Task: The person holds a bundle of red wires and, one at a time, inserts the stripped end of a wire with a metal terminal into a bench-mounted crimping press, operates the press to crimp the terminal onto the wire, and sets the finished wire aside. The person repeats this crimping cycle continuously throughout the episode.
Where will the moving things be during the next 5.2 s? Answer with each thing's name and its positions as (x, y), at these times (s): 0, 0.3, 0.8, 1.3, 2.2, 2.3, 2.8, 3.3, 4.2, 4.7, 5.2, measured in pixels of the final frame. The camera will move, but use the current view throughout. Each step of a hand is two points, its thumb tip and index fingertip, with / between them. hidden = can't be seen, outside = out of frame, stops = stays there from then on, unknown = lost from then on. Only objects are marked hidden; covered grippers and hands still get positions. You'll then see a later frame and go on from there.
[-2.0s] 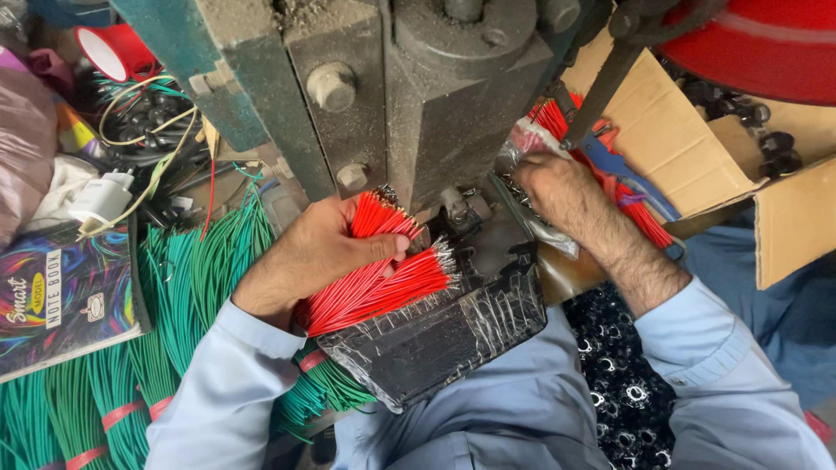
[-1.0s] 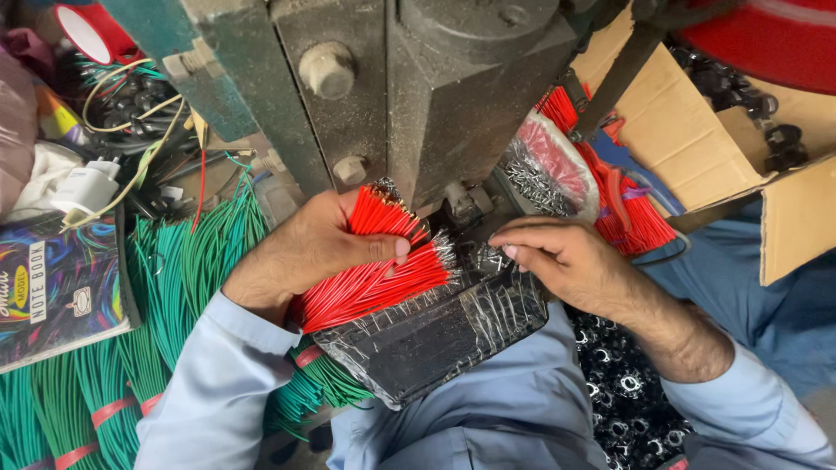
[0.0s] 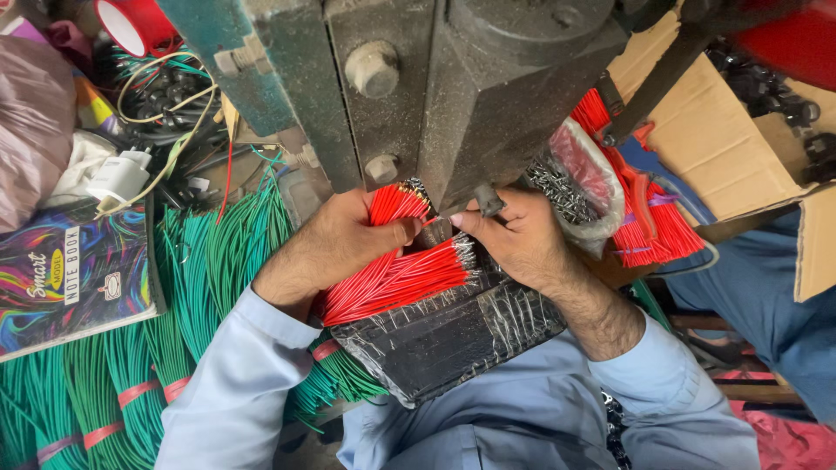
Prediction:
left hand: (411, 231)/(420, 231) (410, 231)/(419, 230) (429, 246)/(432, 231) (419, 238)/(424, 233) (414, 226)/(416, 235) (414, 228)/(417, 230) (422, 236)/(428, 230) (416, 232)/(423, 228) (420, 238)/(420, 237) (420, 234)/(425, 231) (417, 231)/(426, 228)
right hand: (458, 222)/(469, 224) (462, 220)/(468, 223) (526, 242)/(514, 230) (524, 224)/(517, 216) (464, 216)/(462, 215) (456, 219)/(465, 222) (515, 238)/(509, 227) (468, 215)/(468, 210) (495, 237)/(487, 224) (497, 215)/(490, 212) (463, 218)/(471, 220)

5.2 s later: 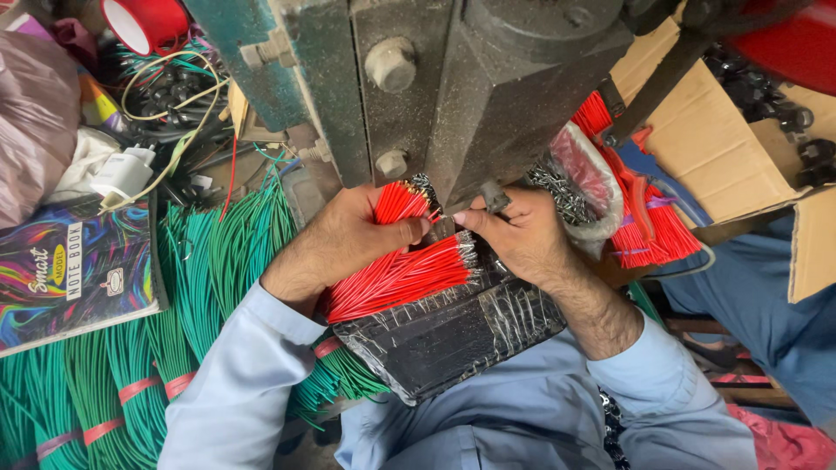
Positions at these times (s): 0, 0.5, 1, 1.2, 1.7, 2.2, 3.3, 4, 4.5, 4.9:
right hand: (463, 218)/(472, 221) (465, 218)/(467, 215) (507, 259)/(503, 249) (506, 242)/(503, 234) (465, 216)/(468, 214) (457, 221)/(457, 218) (476, 216)/(471, 208) (466, 216)/(464, 216) (507, 250)/(502, 240) (499, 222)/(493, 216)

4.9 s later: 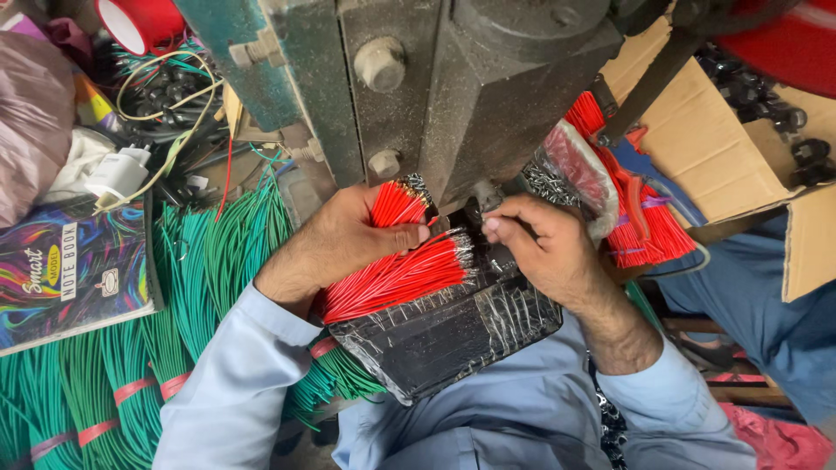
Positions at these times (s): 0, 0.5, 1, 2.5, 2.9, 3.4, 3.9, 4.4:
right hand: (495, 222)/(489, 216) (459, 219)/(468, 223) (483, 240)/(473, 229) (460, 224)/(454, 217) (513, 266)/(507, 254) (517, 243)/(508, 232) (518, 251)/(519, 241) (467, 217)/(468, 214)

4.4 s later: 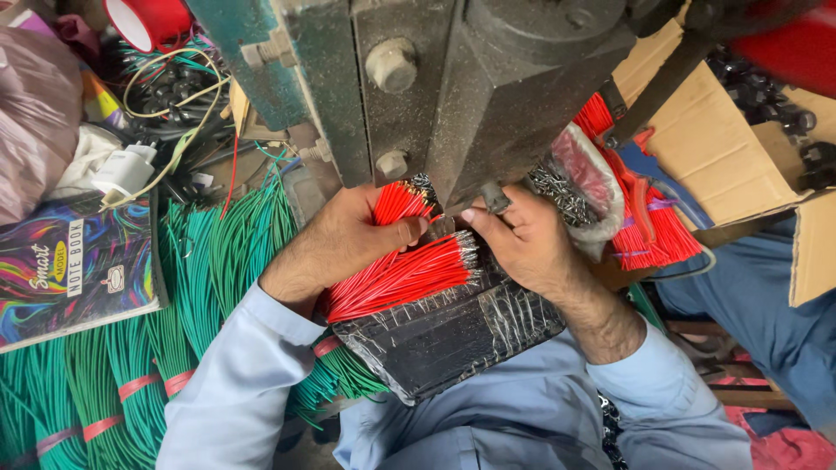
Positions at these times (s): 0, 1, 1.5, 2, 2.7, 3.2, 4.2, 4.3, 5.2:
right hand: (471, 217)/(472, 214) (512, 253)/(509, 237) (473, 214)/(473, 210) (460, 218)/(464, 219) (495, 226)/(487, 219) (464, 218)/(472, 222) (523, 266)/(519, 252) (519, 263)/(515, 249) (465, 216)/(474, 218)

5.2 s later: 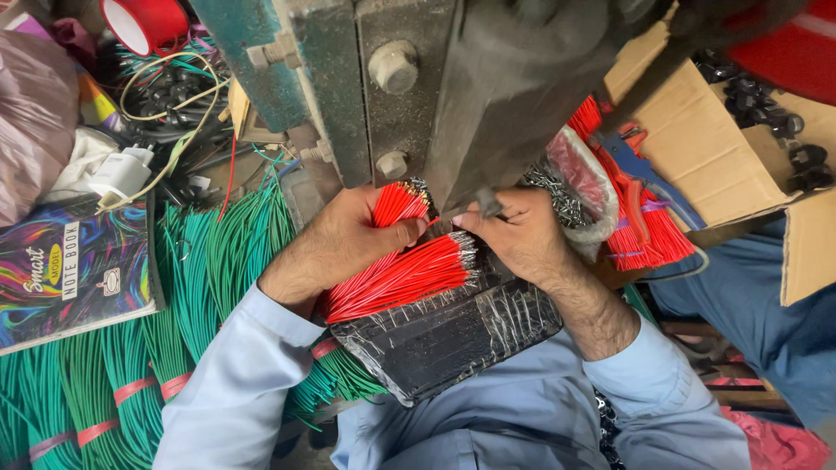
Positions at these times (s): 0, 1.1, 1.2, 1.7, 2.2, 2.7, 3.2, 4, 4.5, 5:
left hand: (416, 232)/(422, 230) (423, 236)/(426, 231) (424, 238)/(426, 231) (419, 229)/(424, 225) (431, 242)/(431, 230) (430, 244)/(426, 229) (431, 245)/(433, 230) (423, 236)/(429, 231) (421, 231)/(421, 233) (422, 227)/(421, 228)
right hand: (462, 219)/(470, 221) (469, 218)/(467, 214) (465, 217)/(466, 218) (463, 219)/(465, 220) (495, 231)/(485, 224) (552, 216)/(539, 193) (564, 198)/(557, 189) (513, 244)/(503, 230) (461, 219)/(462, 218) (465, 219)/(462, 217)

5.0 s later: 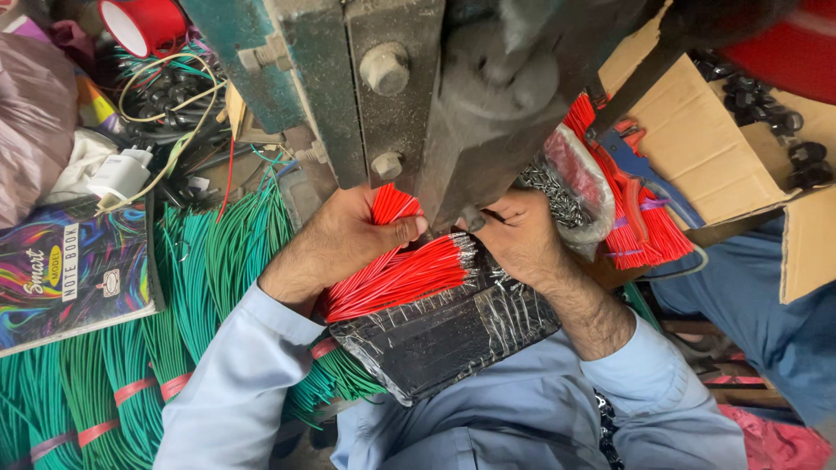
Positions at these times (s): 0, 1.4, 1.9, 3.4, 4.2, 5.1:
right hand: (464, 218)/(461, 216) (462, 219)/(463, 220) (484, 240)/(475, 230) (462, 231)/(455, 220) (514, 245)/(504, 236) (461, 218)/(467, 221)

